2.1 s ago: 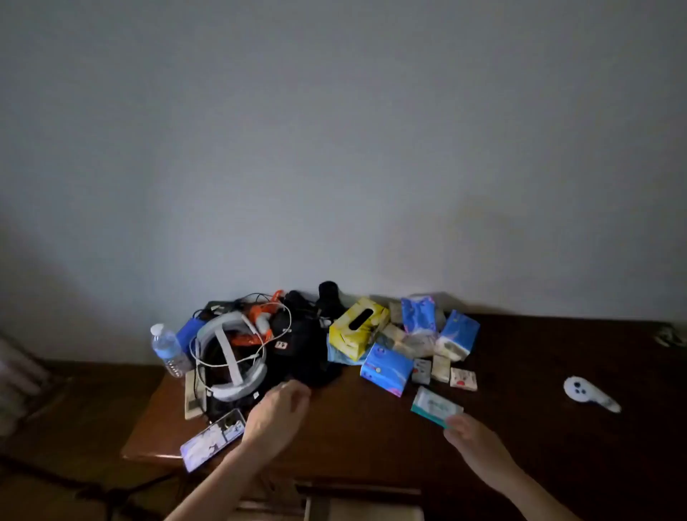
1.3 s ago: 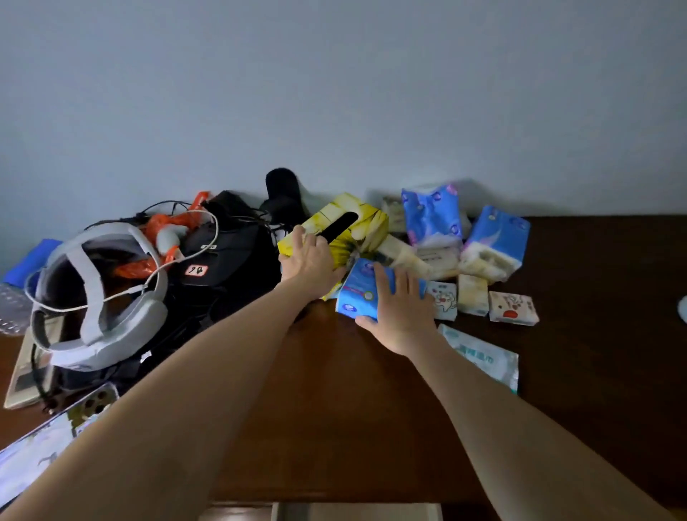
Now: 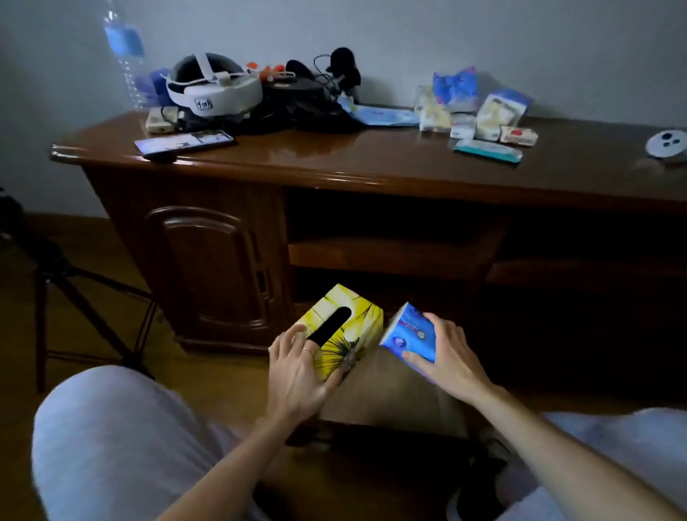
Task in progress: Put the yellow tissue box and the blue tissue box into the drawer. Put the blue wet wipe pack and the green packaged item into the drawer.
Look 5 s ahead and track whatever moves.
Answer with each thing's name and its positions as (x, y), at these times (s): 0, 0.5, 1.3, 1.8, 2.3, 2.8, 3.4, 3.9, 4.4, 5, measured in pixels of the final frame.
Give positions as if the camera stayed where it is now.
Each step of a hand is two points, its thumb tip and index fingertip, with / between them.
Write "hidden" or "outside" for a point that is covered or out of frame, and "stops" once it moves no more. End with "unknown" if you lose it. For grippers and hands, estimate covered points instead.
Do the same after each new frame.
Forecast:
yellow tissue box: (337, 329) (337, 361) (323, 376) (321, 380) (326, 376) stops
blue tissue box: (411, 334) (391, 382) (392, 397) (358, 408) stops
light blue wet wipe pack: (381, 115) (381, 115) (381, 115) (381, 115) (381, 115) (381, 115) (381, 116) (387, 144) (372, 154) (386, 222)
green and white wipe packet: (487, 150) (487, 150) (487, 150) (487, 150) (487, 150) (487, 150) (489, 154) (458, 163) (449, 123) (456, 202)
pale yellow pocket tissue pack: (435, 121) (435, 121) (435, 121) (435, 121) (435, 121) (435, 121) (435, 121) (452, 136) hidden hidden
left hand: (342, 365)/(317, 356) (353, 378)/(324, 371) (329, 397)/(317, 387) (322, 396)/(316, 395) (377, 199)/(380, 191) (391, 134)/(384, 120) (387, 135)/(372, 131) (374, 148)/(374, 134) (384, 160)/(369, 136) (359, 249)/(371, 212)
right hand: (405, 352)/(428, 312) (384, 387)/(410, 369) (379, 387)/(404, 378) (348, 400)/(365, 379) (421, 221)/(415, 217) (447, 145)/(463, 124) (446, 146)/(455, 145) (439, 162)/(454, 140) (444, 133)/(447, 118) (449, 218)/(458, 180)

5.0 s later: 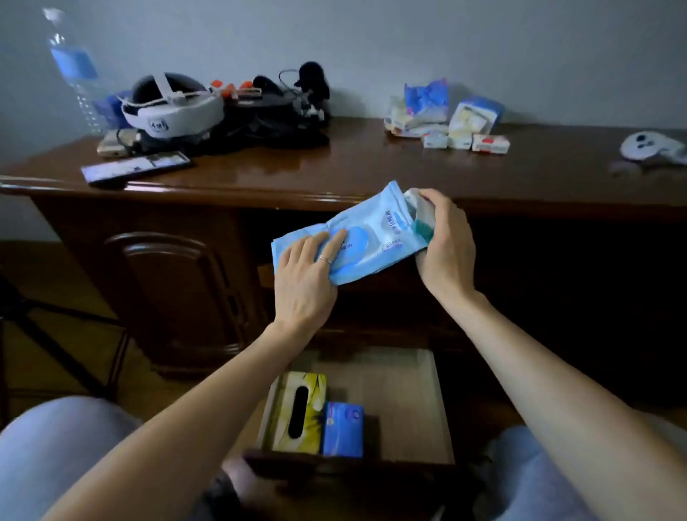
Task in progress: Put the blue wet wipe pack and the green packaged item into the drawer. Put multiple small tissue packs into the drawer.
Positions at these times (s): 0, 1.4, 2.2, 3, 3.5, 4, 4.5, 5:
light blue wet wipe pack: (354, 240) (402, 419) (400, 426) stops
green and white wipe packet: (422, 218) (454, 415) (398, 412) (396, 421) stops
pale yellow pocket tissue pack: hidden (443, 395) (317, 392) (346, 395) stops
left hand: (324, 271)/(334, 231) (417, 416)/(415, 424) (313, 394)/(305, 386) (312, 408)/(309, 384) (313, 404)/(310, 386) (386, 193)/(390, 187) (442, 156)/(442, 127) (452, 147)/(448, 137)
right hand: (418, 234)/(423, 194) (438, 397)/(455, 386) (395, 401)/(397, 377) (346, 395)/(348, 388) (352, 385)/(354, 372) (432, 205)/(424, 208) (457, 153)/(472, 129) (458, 148)/(457, 137)

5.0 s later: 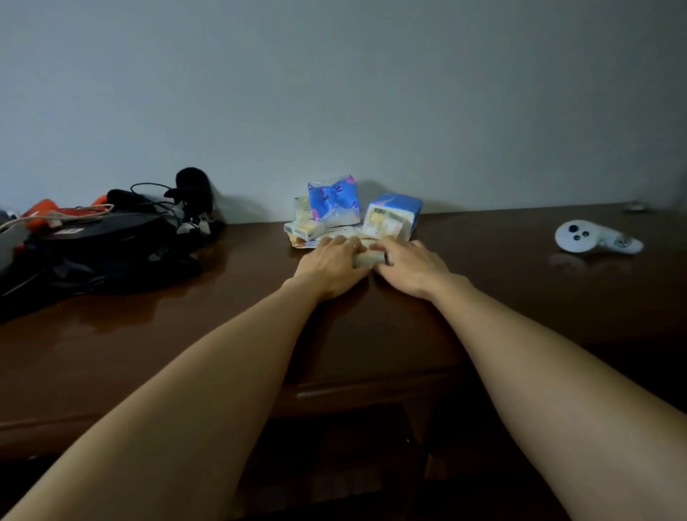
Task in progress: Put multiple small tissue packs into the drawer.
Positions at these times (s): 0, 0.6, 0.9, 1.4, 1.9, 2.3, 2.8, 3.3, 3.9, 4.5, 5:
pale yellow pocket tissue pack: (385, 224) (375, 219) (376, 243) (325, 373) outside outside outside hidden hidden hidden hidden
red and white pocket tissue pack: hidden hidden hidden (356, 405) outside outside outside outside stops
pale yellow pocket tissue pack: (369, 258) (360, 257) (356, 255) (255, 487) outside outside outside outside outside outside outside
pale blue cartoon pocket tissue pack: (350, 259) (355, 262) (352, 258) (247, 476) outside outside outside outside outside outside outside
left hand: (366, 264)/(361, 250) (371, 265)/(366, 237) (359, 268)/(356, 239) (263, 520)/(267, 413) outside outside outside outside outside outside outside
right hand: (374, 263)/(372, 247) (376, 233)/(380, 205) (368, 247)/(381, 239) (323, 390)/(343, 357) outside outside outside outside outside outside outside

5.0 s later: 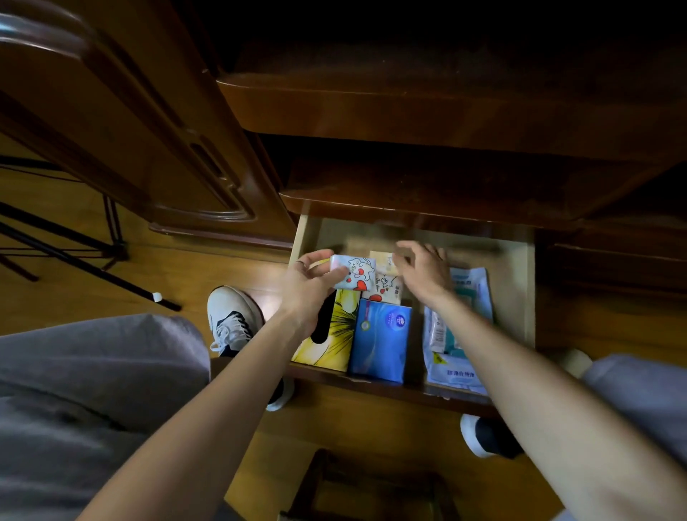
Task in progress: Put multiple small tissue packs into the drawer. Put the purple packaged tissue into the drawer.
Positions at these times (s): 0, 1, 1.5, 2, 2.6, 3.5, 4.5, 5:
pale blue cartoon pocket tissue pack: (353, 273) (391, 257) (327, 245) stops
purple-blue soft tissue pack: outside outside outside outside outside outside hidden (541, 254)
left hand: (347, 269)/(331, 257) (308, 288)/(299, 245) (291, 304)/(289, 248) (295, 302)/(289, 251) unknown
right hand: (392, 253)/(395, 245) (390, 264)/(398, 245) (325, 255)/(340, 235) (357, 239)/(367, 232) unknown

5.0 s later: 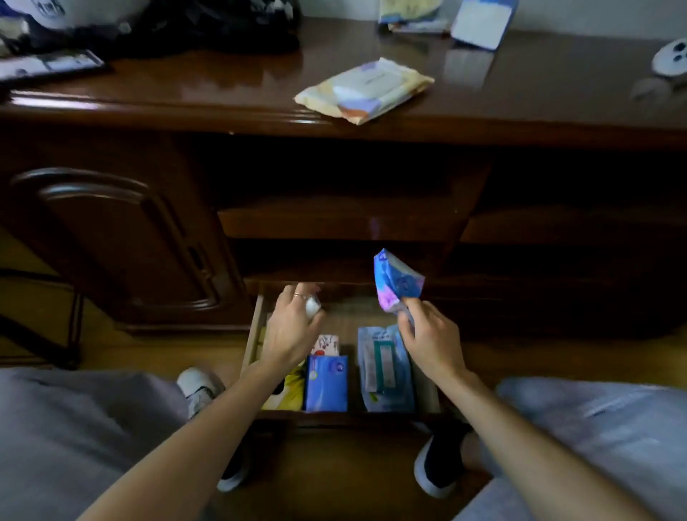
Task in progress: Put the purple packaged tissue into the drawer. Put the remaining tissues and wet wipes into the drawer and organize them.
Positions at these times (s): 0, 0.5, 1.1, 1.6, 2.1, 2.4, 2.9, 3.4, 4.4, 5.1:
pale yellow pocket tissue pack: (311, 307) (290, 328) hidden hidden (281, 314) stops
purple-blue soft tissue pack: (397, 281) (371, 328) (365, 328) (339, 322) (341, 317) (320, 319) (321, 317) (322, 301) stops
cream and purple wet wipe pack: (365, 89) (365, 89) (365, 89) (365, 89) (365, 89) (365, 89) (365, 89) (365, 89) (375, 60) (356, 39)
left hand: (322, 308)/(317, 289) (298, 331)/(289, 320) (289, 309)/(279, 311) (279, 316)/(280, 308) (319, 336)/(318, 327) (313, 341)/(313, 329) (323, 331)/(311, 316) (338, 220)/(339, 215) (408, 55)/(367, 52) (376, 31)/(351, 21)
right hand: (403, 314)/(402, 308) (379, 344)/(382, 345) (371, 342)/(372, 341) (364, 334)/(357, 327) (367, 321)/(353, 321) (338, 331)/(329, 321) (337, 320)/(341, 303) (375, 241)/(378, 248) (415, 33)/(420, 28) (395, 22)/(408, 7)

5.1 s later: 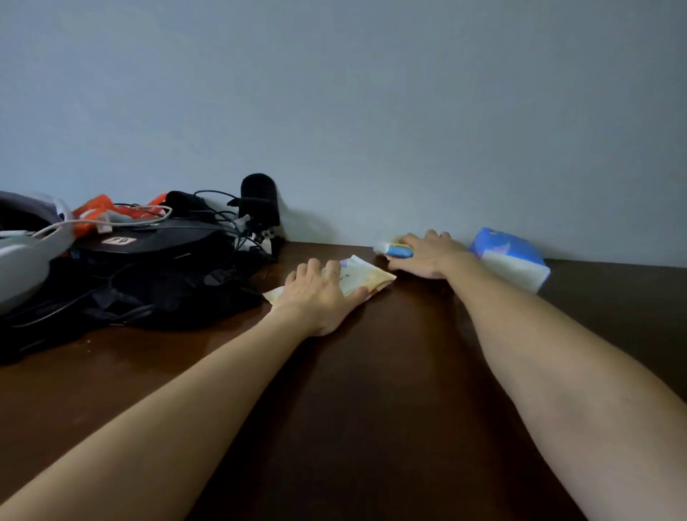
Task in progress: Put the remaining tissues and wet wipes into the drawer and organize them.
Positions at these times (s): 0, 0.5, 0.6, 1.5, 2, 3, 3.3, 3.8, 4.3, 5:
cream and purple wet wipe pack: (341, 281) (302, 421) outside hidden outside outside outside outside outside outside
cream and purple wet wipe pack: (425, 293) (430, 336) (491, 435) outside outside outside outside outside outside outside
yellow and blue soft tissue pack: (397, 249) (434, 293) outside outside outside outside outside outside stops
left hand: (365, 286)/(335, 264) (349, 416)/(279, 339) (332, 510)/(236, 389) outside outside outside outside outside outside outside
right hand: (388, 263)/(401, 242) (438, 319)/(444, 298) (532, 343)/(565, 362) outside outside outside outside outside outside outside

